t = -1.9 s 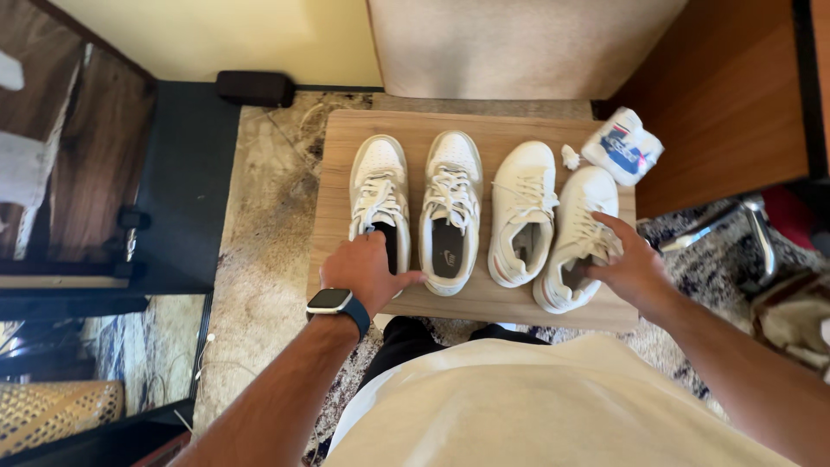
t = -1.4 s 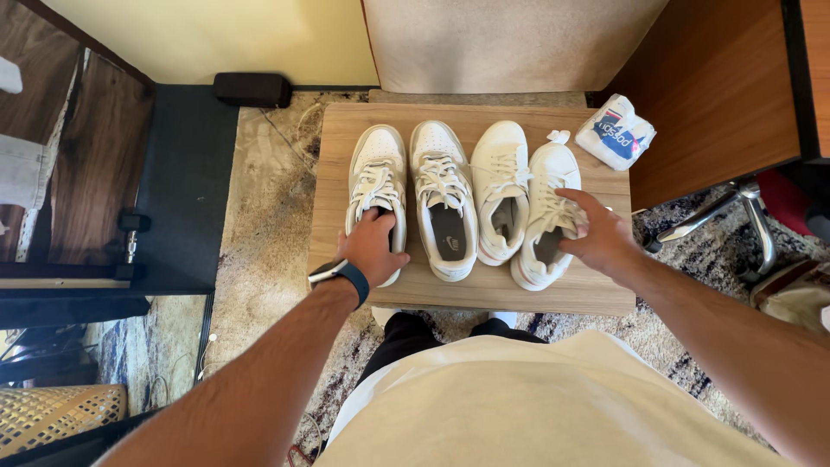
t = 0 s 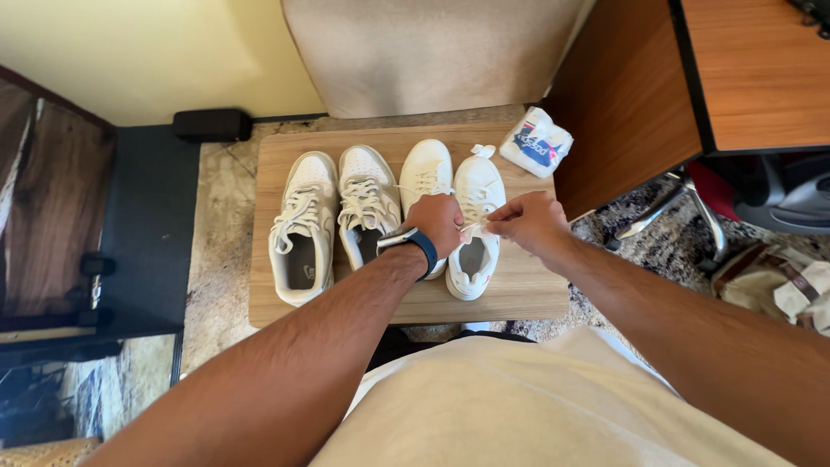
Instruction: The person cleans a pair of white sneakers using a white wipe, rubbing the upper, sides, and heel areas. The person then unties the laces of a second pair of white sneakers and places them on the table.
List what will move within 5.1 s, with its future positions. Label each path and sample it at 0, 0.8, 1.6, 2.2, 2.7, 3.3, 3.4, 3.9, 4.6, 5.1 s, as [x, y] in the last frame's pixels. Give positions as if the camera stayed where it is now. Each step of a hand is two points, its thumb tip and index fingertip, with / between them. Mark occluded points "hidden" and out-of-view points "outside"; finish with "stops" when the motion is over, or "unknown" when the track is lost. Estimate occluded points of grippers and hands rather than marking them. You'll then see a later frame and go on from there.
white and grey Nike sneaker: [303, 227] [303, 227] [303, 227] [303, 227] [296, 210] [305, 117] [316, 109] [304, 120] stops
white and grey Nike sneaker: [367, 205] [367, 205] [367, 205] [367, 205] [363, 219] [299, 178] stops
plain white sneaker: [425, 179] [425, 179] [425, 179] [425, 179] [425, 179] [425, 179] [425, 179] [425, 179] [382, 227] [288, 237]
left hand: [461, 235]/[460, 225] [412, 151]/[413, 156] [482, 225]/[469, 223] [338, 182]/[342, 205] [354, 240]/[324, 239] [269, 149]/[271, 142] [278, 141]/[281, 133] [309, 144]/[301, 132] [352, 249]/[349, 241] [249, 225]/[272, 213]
right hand: [488, 228]/[493, 224] [542, 155]/[531, 159] [481, 242]/[492, 224] [578, 154]/[567, 184] [445, 237]/[463, 225] [484, 263]/[504, 252] [471, 267]/[490, 254] [465, 246]/[475, 243] [505, 248]/[512, 221] [481, 246]/[488, 213]

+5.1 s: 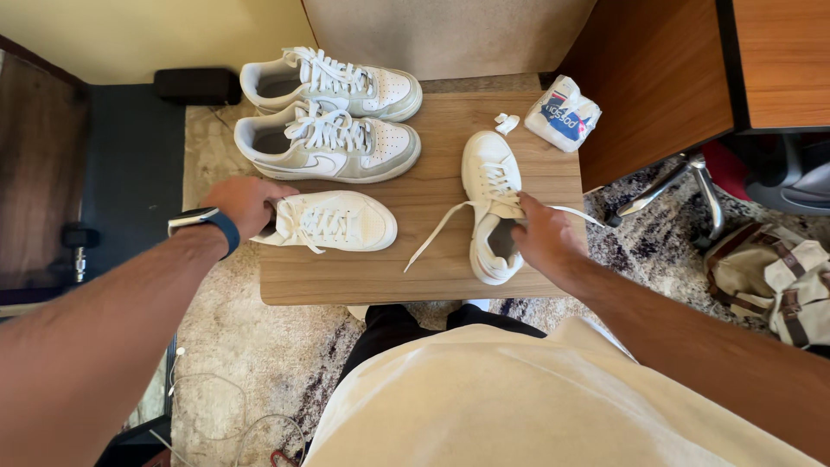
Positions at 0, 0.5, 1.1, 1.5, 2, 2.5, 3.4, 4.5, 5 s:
plain white sneaker: [327, 222] [348, 223] stops
plain white sneaker: [494, 206] [490, 211] [488, 214] [482, 216] [479, 212] [481, 219] [485, 214] [489, 224] [492, 233]
left hand: [272, 208]/[295, 194] [320, 201]/[340, 189] [486, 244]/[459, 191] [479, 240]/[463, 196] [453, 235]/[460, 201] [475, 251]/[472, 214] [484, 210]/[482, 207] [489, 213]/[491, 215] [509, 215]/[504, 209]
right hand: [518, 230]/[523, 194] [506, 241]/[523, 207] [507, 243]/[520, 204] [498, 245]/[516, 215] [505, 240]/[515, 209] [496, 246]/[496, 213] [500, 211]/[494, 202] [513, 221]/[517, 232] [516, 219]/[519, 222]

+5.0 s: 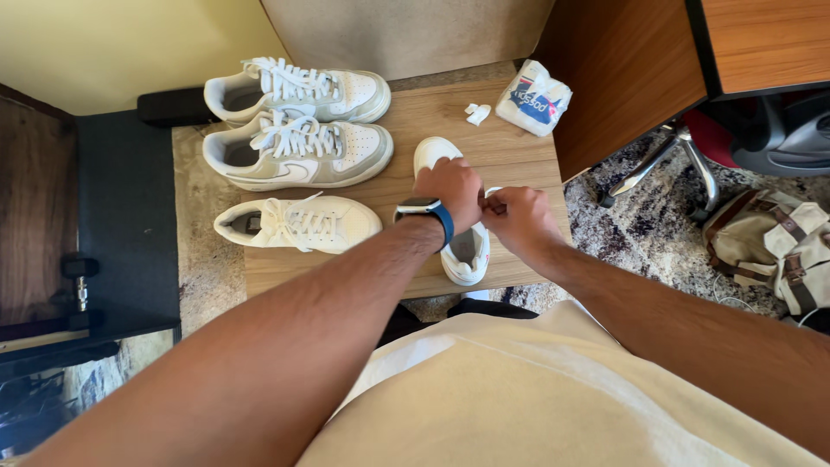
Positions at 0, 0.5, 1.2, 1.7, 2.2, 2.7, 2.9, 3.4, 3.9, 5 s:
plain white sneaker: [464, 227] [462, 223] [468, 221] [456, 209] [453, 209] [451, 212] stops
left hand: [476, 208]/[472, 202] [459, 205]/[468, 190] [473, 211]/[465, 206] [383, 188]/[381, 188] [448, 215]/[428, 217] [428, 216]/[426, 215] [429, 215]/[429, 215] [426, 215]/[425, 216] [431, 209]/[428, 211] [440, 211]/[425, 197]
right hand: [485, 212]/[489, 215] [486, 212]/[490, 217] [481, 207]/[490, 214] [485, 208]/[491, 215] [449, 215]/[450, 205] [502, 203]/[486, 198] [468, 209]/[465, 197] [499, 198]/[501, 194] [443, 220]/[448, 208] [448, 212]/[447, 204]

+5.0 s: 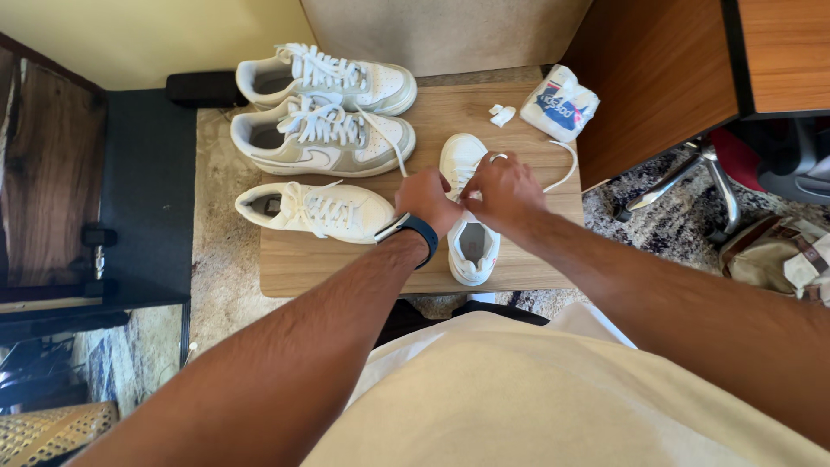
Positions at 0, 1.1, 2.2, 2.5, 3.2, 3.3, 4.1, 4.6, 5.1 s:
left hand: [459, 206]/[444, 192] [471, 199]/[441, 188] [441, 194]/[430, 184] [436, 199]/[421, 186] [431, 197]/[421, 189] [431, 200]/[420, 190] [474, 195]/[476, 190] [481, 195]/[476, 191] [474, 201]/[471, 189]
right hand: [467, 208]/[466, 200] [461, 205]/[469, 193] [462, 200]/[466, 195] [518, 185]/[526, 184] [516, 200]/[531, 198] [545, 183]/[564, 187] [486, 201]/[498, 203] [490, 200]/[494, 212] [492, 198]/[499, 211]

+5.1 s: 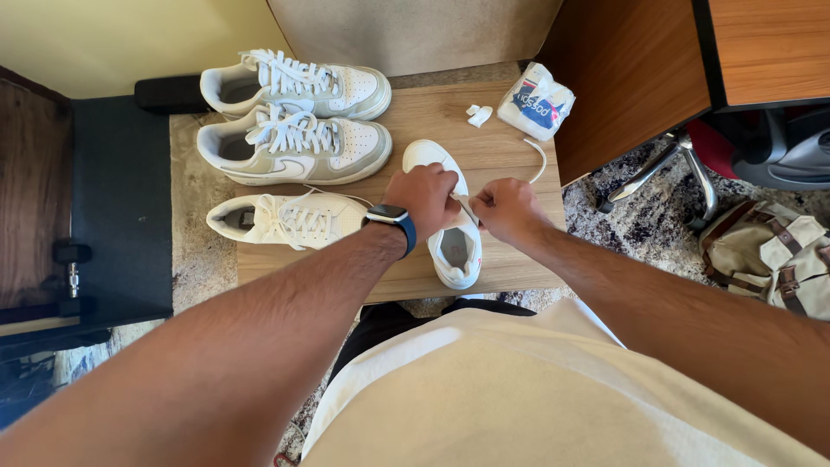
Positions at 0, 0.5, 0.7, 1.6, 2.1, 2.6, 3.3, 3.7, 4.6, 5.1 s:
left hand: [452, 207]/[449, 195] [451, 199]/[451, 193] [452, 216]/[445, 201] [458, 204]/[454, 196] [423, 212]/[420, 206] [452, 214]/[448, 204] [515, 132]/[519, 127] [433, 188]/[442, 193] [432, 197]/[415, 195] [431, 194]/[429, 195]
right hand: [469, 202]/[477, 215] [471, 201]/[481, 215] [470, 202]/[480, 211] [466, 203]/[479, 207] [475, 204]/[486, 207] [473, 203]/[483, 205] [463, 213]/[480, 192] [496, 175]/[496, 205] [473, 213]/[479, 201] [473, 207]/[481, 207]

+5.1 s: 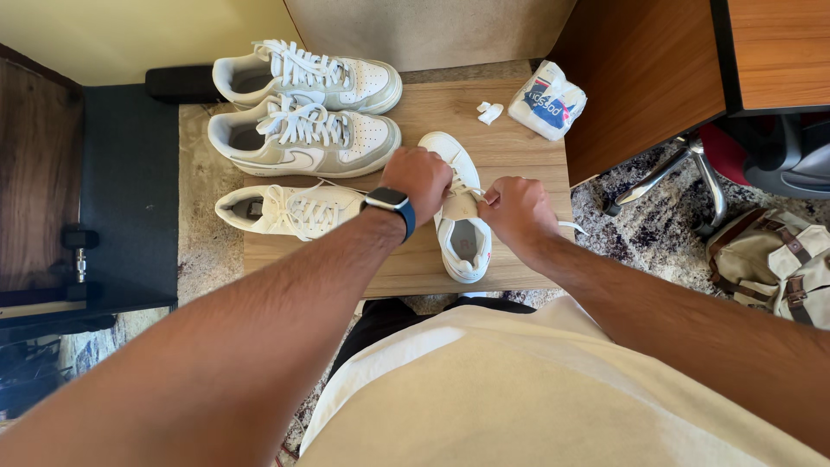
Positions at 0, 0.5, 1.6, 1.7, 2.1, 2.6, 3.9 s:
left hand: [441, 190]/[439, 191] [432, 192]/[433, 179] [393, 161]/[393, 160] [368, 156]/[368, 158] [441, 197]/[437, 184] [355, 139]/[336, 128] [438, 212]/[430, 216]
right hand: [483, 204]/[491, 205] [484, 206]/[489, 205] [485, 208]/[496, 207] [485, 208]/[496, 207] [484, 208]/[493, 205] [485, 210]/[494, 207] [467, 194]/[466, 189]

